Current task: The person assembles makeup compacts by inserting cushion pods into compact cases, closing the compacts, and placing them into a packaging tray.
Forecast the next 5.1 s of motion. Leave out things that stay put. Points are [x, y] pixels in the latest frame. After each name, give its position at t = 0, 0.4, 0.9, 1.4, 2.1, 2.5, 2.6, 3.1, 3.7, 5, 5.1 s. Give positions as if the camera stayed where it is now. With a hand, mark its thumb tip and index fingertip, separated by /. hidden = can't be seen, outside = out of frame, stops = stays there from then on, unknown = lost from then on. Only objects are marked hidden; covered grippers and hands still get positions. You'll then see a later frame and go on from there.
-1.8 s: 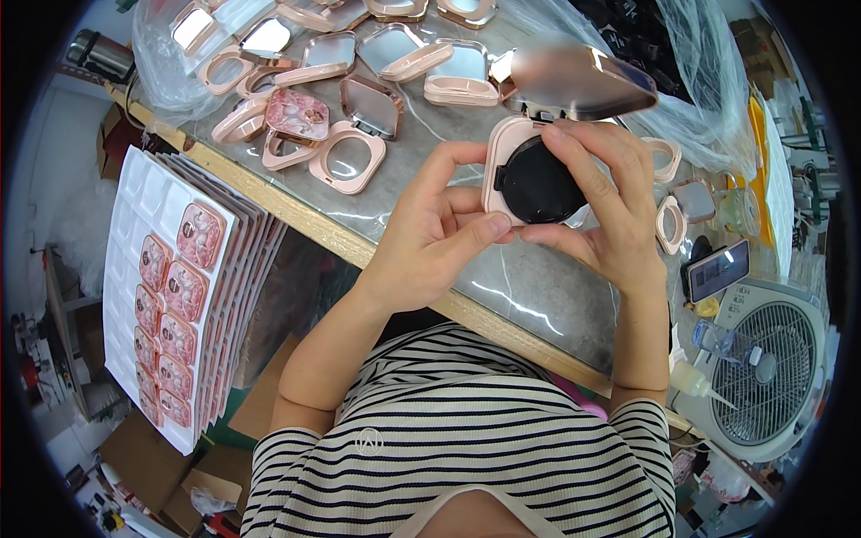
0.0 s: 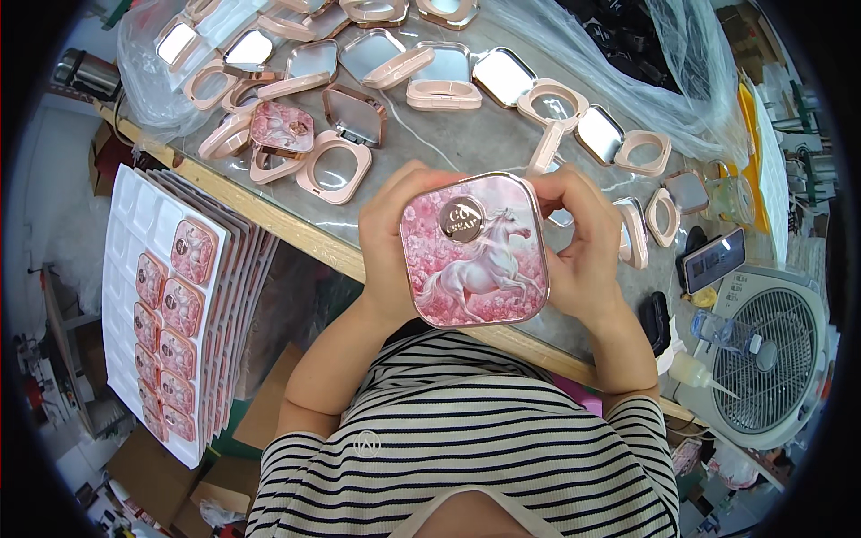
pink compact case with unicorn lid: [474, 250] [503, 200] [380, 191] [158, 231] stops
pink compact case with unicorn lid: [343, 145] [343, 145] [343, 145] [343, 145] [343, 145] [358, 150] [369, 148] [391, 164] [403, 168] [415, 165] [424, 169]
round black cushion pod: hidden hidden hidden hidden hidden [544, 118] [532, 141] [424, 185] [408, 191] [418, 195] [423, 199]
left hand: [486, 241]/[460, 180] [456, 221]/[441, 207] [331, 219]/[383, 161] [158, 237]/[145, 224] [294, 195]/[285, 201] [341, 179]/[325, 173] [357, 183]/[339, 167] [364, 189]/[355, 172] [371, 192]/[376, 167] [385, 212]/[386, 178] [388, 210]/[388, 184]
right hand: [510, 226]/[522, 191] [486, 220]/[511, 180] [425, 222]/[430, 155] [632, 66]/[644, 56] [651, 64]/[653, 52] [583, 115]/[565, 81] [573, 139]/[556, 100] [454, 180]/[445, 159] [439, 184]/[433, 168] [442, 184]/[446, 164] [440, 184]/[446, 165]

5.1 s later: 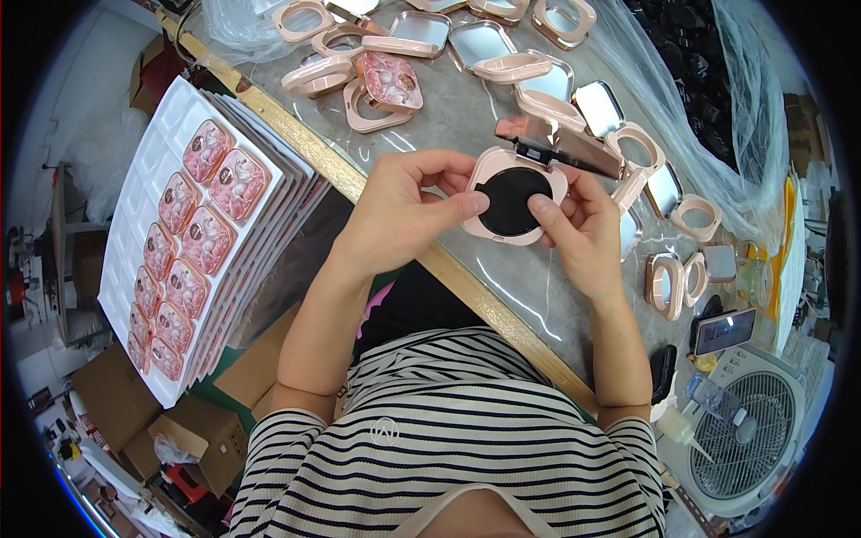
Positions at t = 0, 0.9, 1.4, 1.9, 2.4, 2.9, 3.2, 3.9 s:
pink compact case with unicorn lid: [531, 175] [563, 203] [579, 208] [566, 184] [484, 144] [476, 116] [466, 137] [503, 203]
round black cushion pod: [514, 202] [526, 228] [533, 245] [545, 214] [556, 184] [543, 173] [532, 187] hidden
left hand: [481, 203]/[484, 177] [506, 210]/[500, 160] [520, 213]/[519, 190] [532, 225]/[542, 180] [512, 190]/[501, 152] [518, 184]/[510, 130] [500, 185]/[495, 124] [453, 231]/[487, 176]
right hand: [535, 193]/[538, 175] [560, 217]/[581, 187] [548, 224]/[558, 187] [566, 213]/[584, 172] [566, 207]/[602, 184] [577, 210]/[604, 174] [564, 214]/[593, 180] [540, 261]/[539, 180]

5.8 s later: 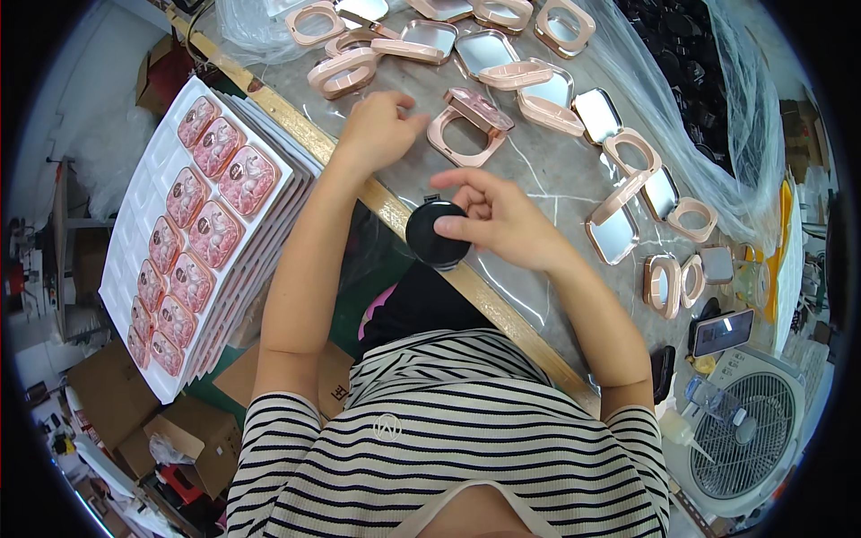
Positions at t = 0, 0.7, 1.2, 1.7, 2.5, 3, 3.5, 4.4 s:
pink compact case with unicorn lid: [470, 125] [477, 135] [492, 160] [513, 160] [527, 126] [532, 140] [530, 147] [480, 178]
round black cushion pod: [439, 233] [507, 158] [495, 179] [500, 182] [514, 151] [514, 169] [517, 171] hidden
left hand: [422, 117]/[407, 118] [449, 165]/[427, 150] [457, 180]/[458, 154] [474, 193]/[471, 148] [478, 175]/[470, 126] [478, 161]/[482, 131] [483, 162]/[488, 141] [487, 184]/[484, 133]
right hand: [444, 231]/[436, 190] [514, 134]/[508, 129] [509, 153]/[502, 141] [514, 158]/[505, 143] [559, 148]/[527, 167] [562, 161]/[532, 162] [558, 158]/[533, 167] [518, 197]/[525, 164]

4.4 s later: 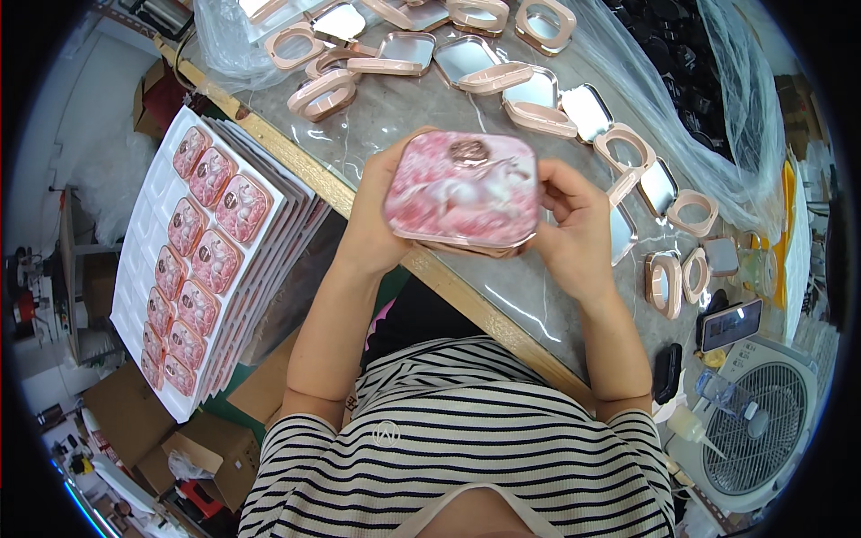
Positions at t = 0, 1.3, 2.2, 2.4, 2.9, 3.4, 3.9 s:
pink compact case with unicorn lid: [464, 192] [518, 161] [456, 163] [452, 185] [435, 223] [454, 232] [459, 232]
round black cushion pod: hidden [482, 194] [452, 179] [449, 183] [436, 196] [456, 228] [456, 214]
left hand: [466, 201]/[463, 147] [476, 191]/[459, 173] [368, 125]/[436, 152] [403, 206]/[420, 150] [389, 234]/[386, 197] [412, 252]/[412, 248] [403, 237]/[407, 220]
right hand: [504, 209]/[508, 174] [512, 190]/[519, 155] [477, 199]/[479, 154] [485, 206]/[481, 147] [495, 245]/[468, 160] [500, 218]/[494, 177] [501, 223]/[492, 190]

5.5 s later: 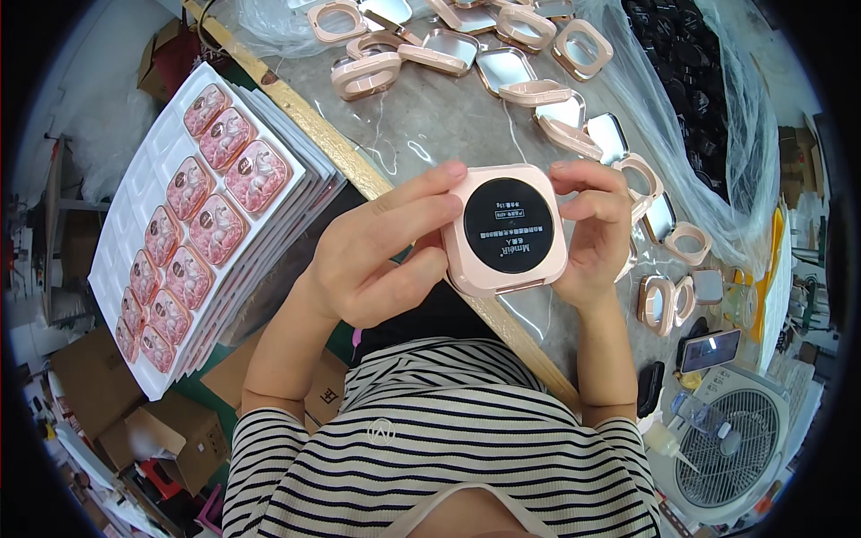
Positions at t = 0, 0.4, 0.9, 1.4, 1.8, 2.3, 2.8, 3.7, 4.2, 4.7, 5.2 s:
pink compact case with unicorn lid: [506, 229] [490, 213] [169, 90] hidden hidden hidden hidden hidden hidden hidden hidden
round black cushion pod: [507, 225] [487, 192] hidden hidden hidden hidden hidden hidden hidden hidden hidden
pink compact case with unicorn lid: [566, 126] [566, 126] [566, 126] [566, 126] [566, 126] [566, 126] [570, 157] [609, 152] [616, 179] [610, 181] [607, 189]
round black cushion pod: hidden hidden hidden hidden hidden hidden [670, 151] [608, 191] [605, 214] [595, 215] [592, 224]
pink compact case with unicorn lid: [366, 75] [366, 75] [366, 75] [366, 75] [393, 84] [398, 102] stops
left hand: [430, 241]/[431, 244] [421, 218]/[436, 193] [153, 100]/[162, 100] [160, 110]/[155, 108] [460, 98]/[450, 131] [553, 120]/[550, 155] [543, 197]/[548, 178] [571, 214]/[568, 151] [564, 218]/[572, 166] [557, 219]/[573, 171] [561, 226]/[567, 194]
right hand: [525, 219]/[564, 204] [514, 224]/[542, 194] [659, 133]/[662, 117] [738, 135]/[739, 135] [674, 123]/[689, 140] [689, 127]/[700, 123] [693, 189]/[685, 157] [589, 238]/[603, 232] [649, 216]/[617, 190] [629, 215]/[611, 200] [613, 226]/[608, 211]

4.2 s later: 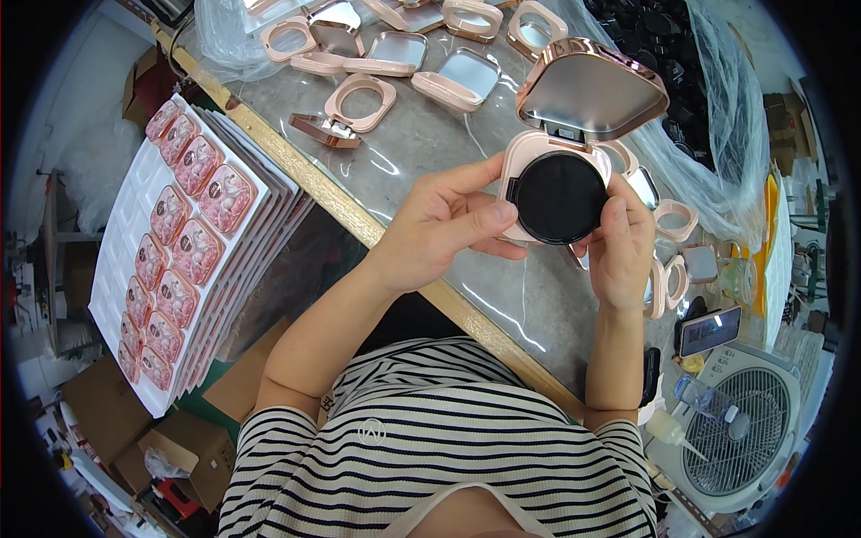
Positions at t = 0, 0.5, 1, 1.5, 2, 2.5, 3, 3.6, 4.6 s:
pink compact case with unicorn lid: [568, 159] [561, 162] [556, 171] [551, 174] [543, 210] [544, 207] [555, 182] [569, 212] [510, 272]
round black cushion pod: [558, 198] [547, 200] [542, 210] [535, 210] [516, 232] [502, 236] [534, 207] [525, 212] [518, 221]
left hand: [509, 207]/[519, 151] [500, 209]/[519, 156] [504, 216]/[510, 182] [497, 212]/[502, 177] [501, 230]/[487, 205] [493, 214]/[477, 201] [508, 221]/[500, 187] [508, 220]/[490, 196] [475, 220]/[479, 197]
right hand: [608, 194]/[574, 170] [587, 195]/[568, 182] [567, 209]/[564, 194] [551, 215]/[560, 199] [532, 231]/[541, 201] [529, 234]/[541, 207] [553, 209]/[566, 167] [534, 231]/[566, 190] [520, 231]/[562, 215]

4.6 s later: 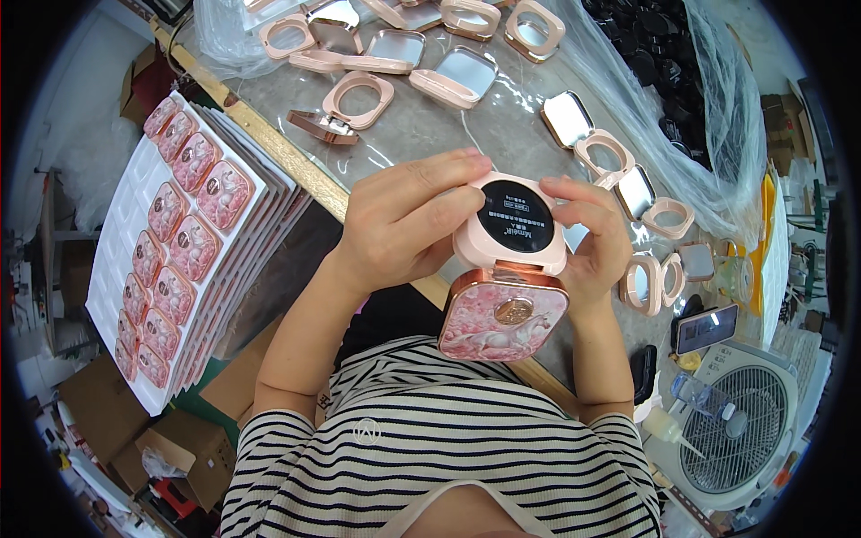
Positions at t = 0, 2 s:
pink compact case with unicorn lid: [507, 266] [474, 215]
left hand: [472, 215]/[476, 192] [478, 248]/[477, 191]
right hand: [517, 226]/[558, 211] [509, 226]/[523, 196]

